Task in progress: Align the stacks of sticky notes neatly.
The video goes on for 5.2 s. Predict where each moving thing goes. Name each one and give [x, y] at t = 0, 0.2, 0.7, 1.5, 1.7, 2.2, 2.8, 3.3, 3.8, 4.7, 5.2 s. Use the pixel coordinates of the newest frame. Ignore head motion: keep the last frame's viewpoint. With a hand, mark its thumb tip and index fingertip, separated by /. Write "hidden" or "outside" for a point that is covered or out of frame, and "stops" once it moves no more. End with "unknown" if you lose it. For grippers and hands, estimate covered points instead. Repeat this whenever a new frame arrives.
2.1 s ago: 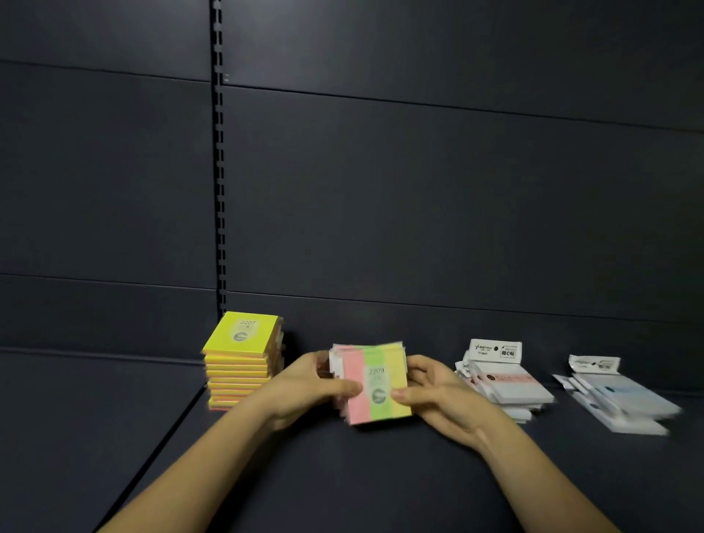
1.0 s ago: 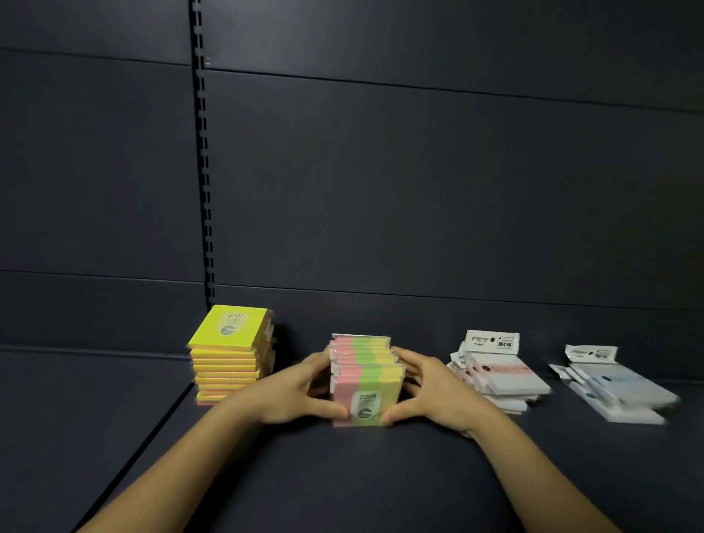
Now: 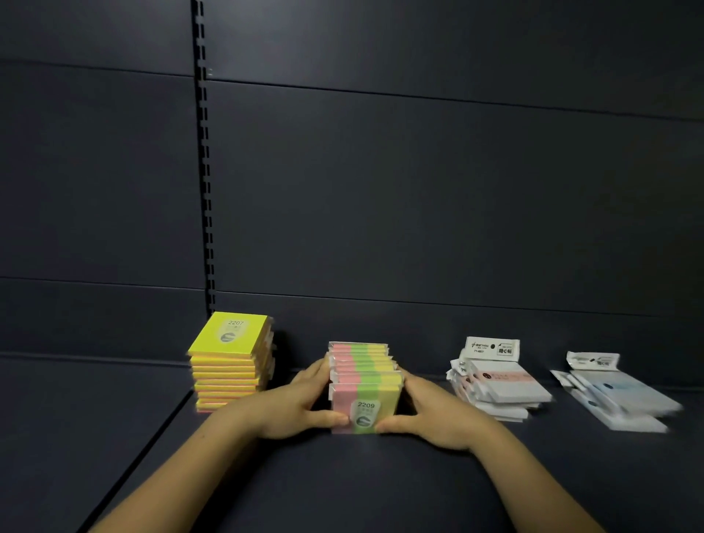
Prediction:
stack of pink, green and yellow striped sticky notes: [364, 388] [363, 389] [362, 374] [348, 368] stops
stack of white sticky notes with pink labels: [500, 381] [500, 381] [500, 381] [500, 381] [500, 381] [500, 381] [506, 384] [499, 381] [515, 365] [505, 395] [509, 376]
left hand: [348, 418]/[354, 353] [350, 419]/[357, 355] [342, 387]/[356, 365] [328, 324]/[338, 364] [330, 324]/[342, 361] [356, 306]/[344, 295] [467, 358]/[459, 391] [473, 369]/[478, 397] [493, 376]/[494, 339] [482, 410]/[483, 387] [479, 371]/[475, 388]
right hand: [371, 429]/[361, 366] [369, 424]/[353, 371] [373, 396]/[360, 367] [369, 335]/[353, 370] [372, 334]/[355, 374] [435, 316]/[442, 351] [517, 365]/[516, 390] [510, 375]/[499, 390] [532, 381]/[525, 338] [529, 432]/[511, 382] [531, 403]/[517, 378]

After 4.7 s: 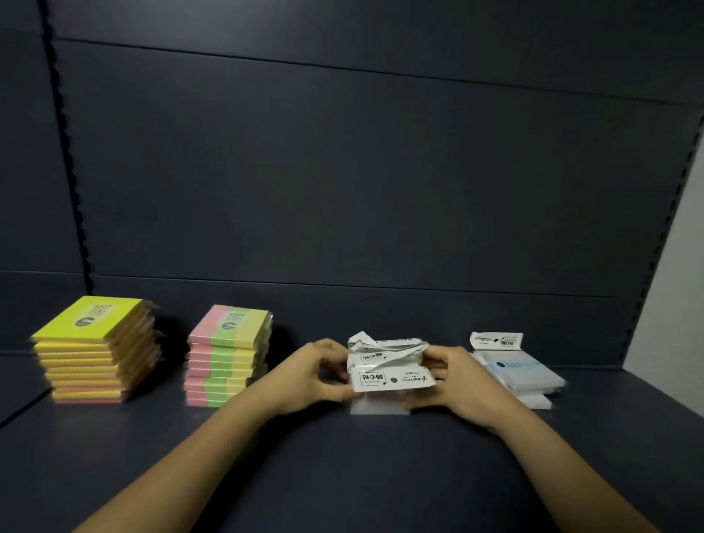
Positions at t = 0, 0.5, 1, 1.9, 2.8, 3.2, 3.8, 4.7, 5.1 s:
stack of white sticky notes with pink labels: [383, 376] [384, 355] [376, 361] [370, 372] stops
stack of white sticky notes with blue labels: [517, 373] [517, 373] [517, 373] [517, 373] [504, 374] [506, 365] [518, 377] [510, 373] [508, 352]
left hand: [360, 392]/[367, 369] [357, 351]/[354, 369] [353, 341]/[359, 371] [327, 316]/[322, 350] [499, 357]/[484, 384] [506, 360]/[505, 373] [527, 396]/[508, 376] [502, 388]/[489, 392] [494, 344]/[483, 378]
right hand: [404, 412]/[396, 362] [405, 383]/[398, 358] [404, 358]/[389, 372] [401, 355]/[399, 384] [528, 360]/[538, 373] [530, 367]/[526, 354] [551, 411]/[530, 366] [552, 407]/[531, 368] [547, 360]/[538, 358]

